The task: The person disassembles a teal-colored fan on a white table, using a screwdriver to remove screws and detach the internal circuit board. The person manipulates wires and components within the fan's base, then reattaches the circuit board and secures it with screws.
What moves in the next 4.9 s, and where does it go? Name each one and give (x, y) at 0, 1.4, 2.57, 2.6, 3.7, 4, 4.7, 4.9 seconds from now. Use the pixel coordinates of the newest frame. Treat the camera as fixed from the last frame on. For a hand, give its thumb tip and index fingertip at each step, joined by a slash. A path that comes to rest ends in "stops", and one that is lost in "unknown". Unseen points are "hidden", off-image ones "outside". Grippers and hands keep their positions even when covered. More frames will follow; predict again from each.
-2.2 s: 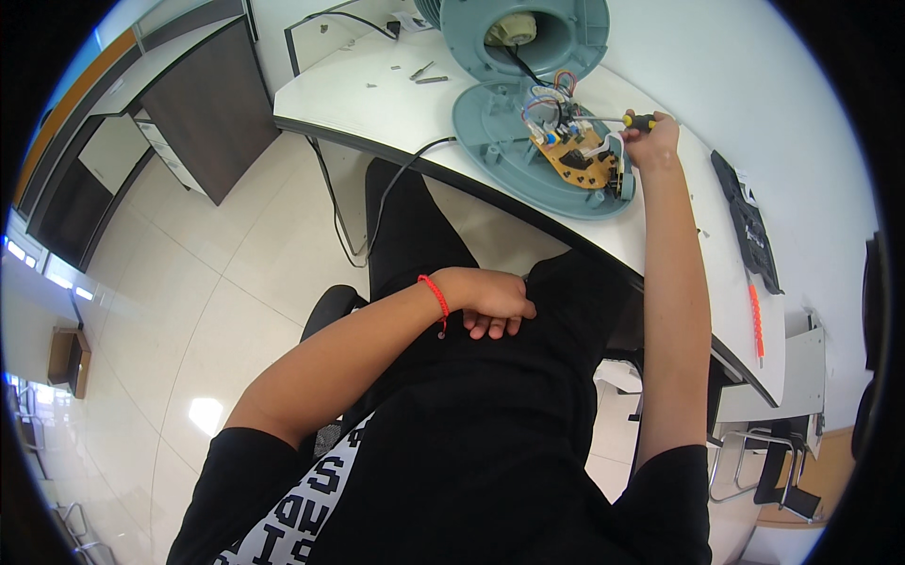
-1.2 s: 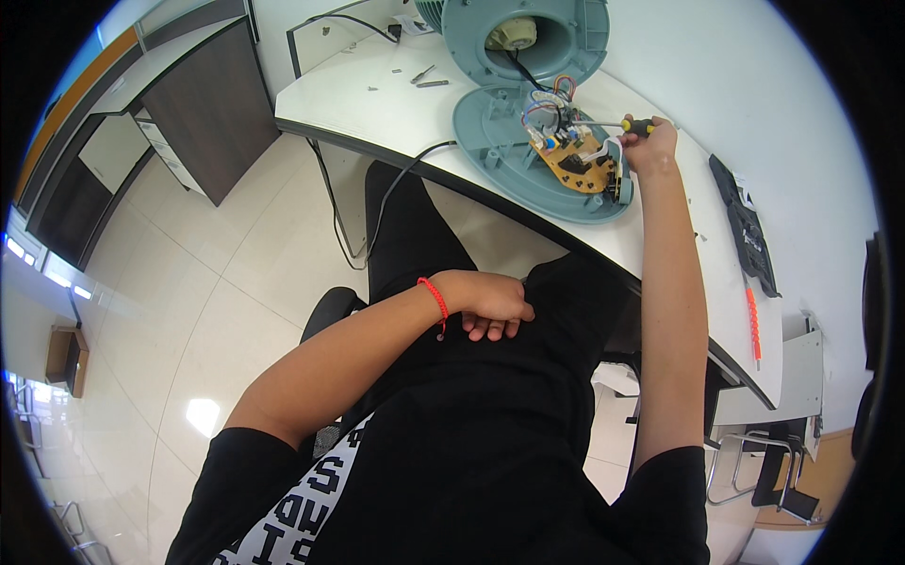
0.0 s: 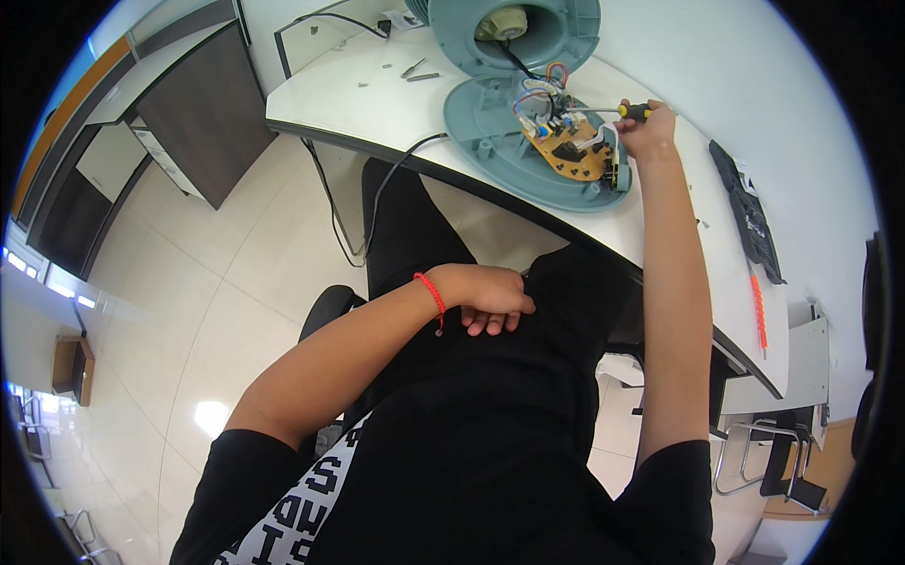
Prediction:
black and yellow screwdriver: (619, 110) (614, 107) (617, 109) (617, 110) (641, 119) (624, 96) (608, 32) (589, 18)
right hand: (648, 104)/(629, 103) (641, 93)/(627, 96) (647, 96)/(635, 99) (647, 97)/(635, 99) (674, 119)/(662, 116) (666, 93)/(653, 92) (624, 0)/outside outside

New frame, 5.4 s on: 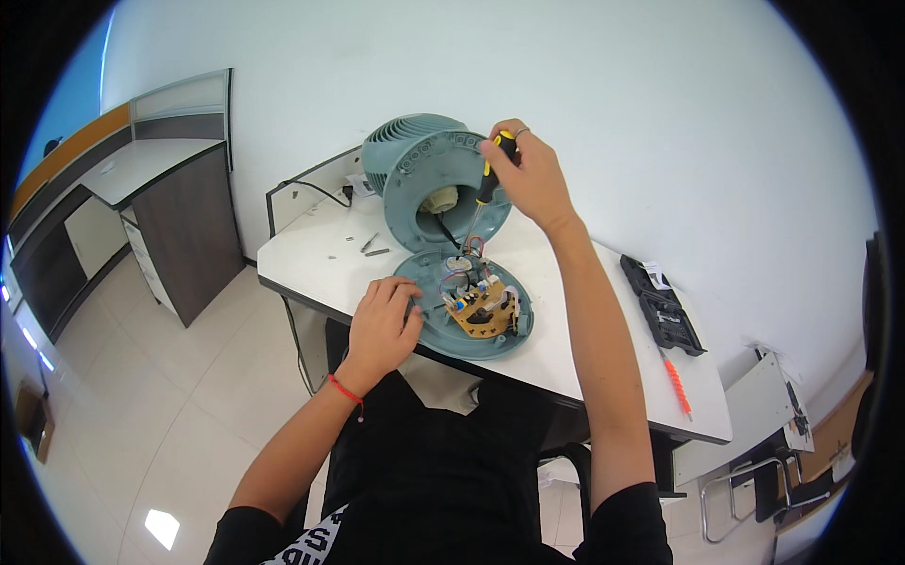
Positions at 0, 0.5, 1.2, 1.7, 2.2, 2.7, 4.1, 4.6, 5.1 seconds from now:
black and yellow screwdriver: (482, 198) (481, 195) (447, 205) (447, 206) (439, 201) (439, 206) (527, 238) (568, 258) (580, 262)
yellow and green circuit board: (481, 309) (481, 309) (481, 309) (481, 309) (481, 309) (481, 309) (481, 309) (481, 309) (489, 288)
left hand: (415, 310)/(417, 294) (417, 312)/(417, 295) (416, 311)/(418, 296) (415, 312)/(419, 295) (416, 312)/(419, 296) (415, 313)/(418, 296) (410, 320)/(426, 288) (433, 331)/(452, 302) (463, 304)/(461, 283)
right hand: (487, 145)/(494, 140) (487, 151)/(494, 135) (453, 167)/(464, 148) (452, 169)/(463, 152) (433, 153)/(446, 149) (433, 157)/(442, 146) (558, 234)/(544, 237) (590, 221)/(582, 242) (605, 232)/(594, 250)

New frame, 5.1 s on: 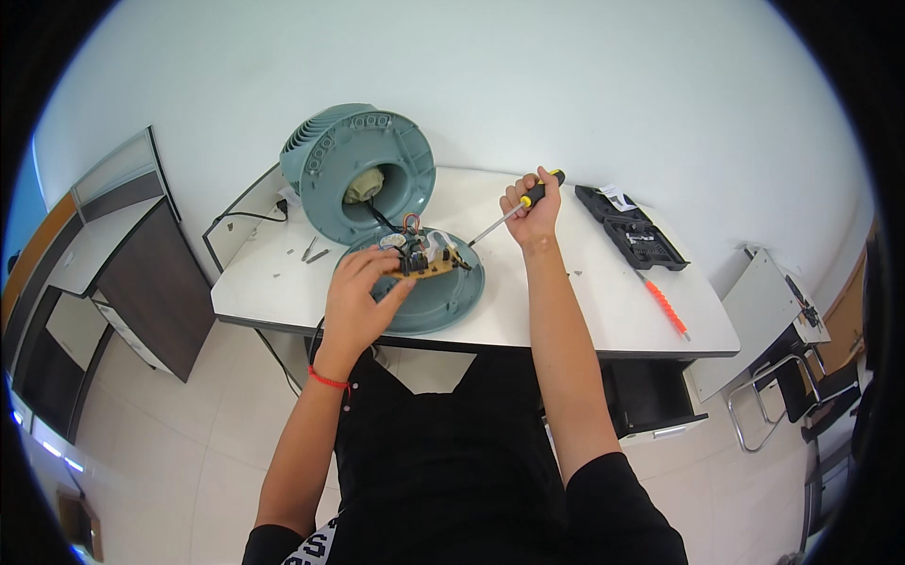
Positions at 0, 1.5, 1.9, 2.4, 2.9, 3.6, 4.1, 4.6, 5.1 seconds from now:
black and yellow screwdriver: (522, 205) (493, 208) (485, 205) (490, 192) (499, 189) stops
yellow and green circuit board: (423, 260) (390, 205) (393, 203) (399, 202) stops
left hand: (405, 283)/(396, 263) (361, 218)/(363, 225) (365, 216)/(366, 223) (388, 217)/(377, 220) (400, 223)/(387, 216) stops
right hand: (540, 167)/(533, 189) (504, 194)/(506, 201) (490, 191)/(503, 192) (502, 176)/(561, 168) (544, 172)/(554, 162) (549, 171)/(549, 179) (551, 171)/(547, 177) (546, 176)/(544, 178) (542, 179)/(546, 172)

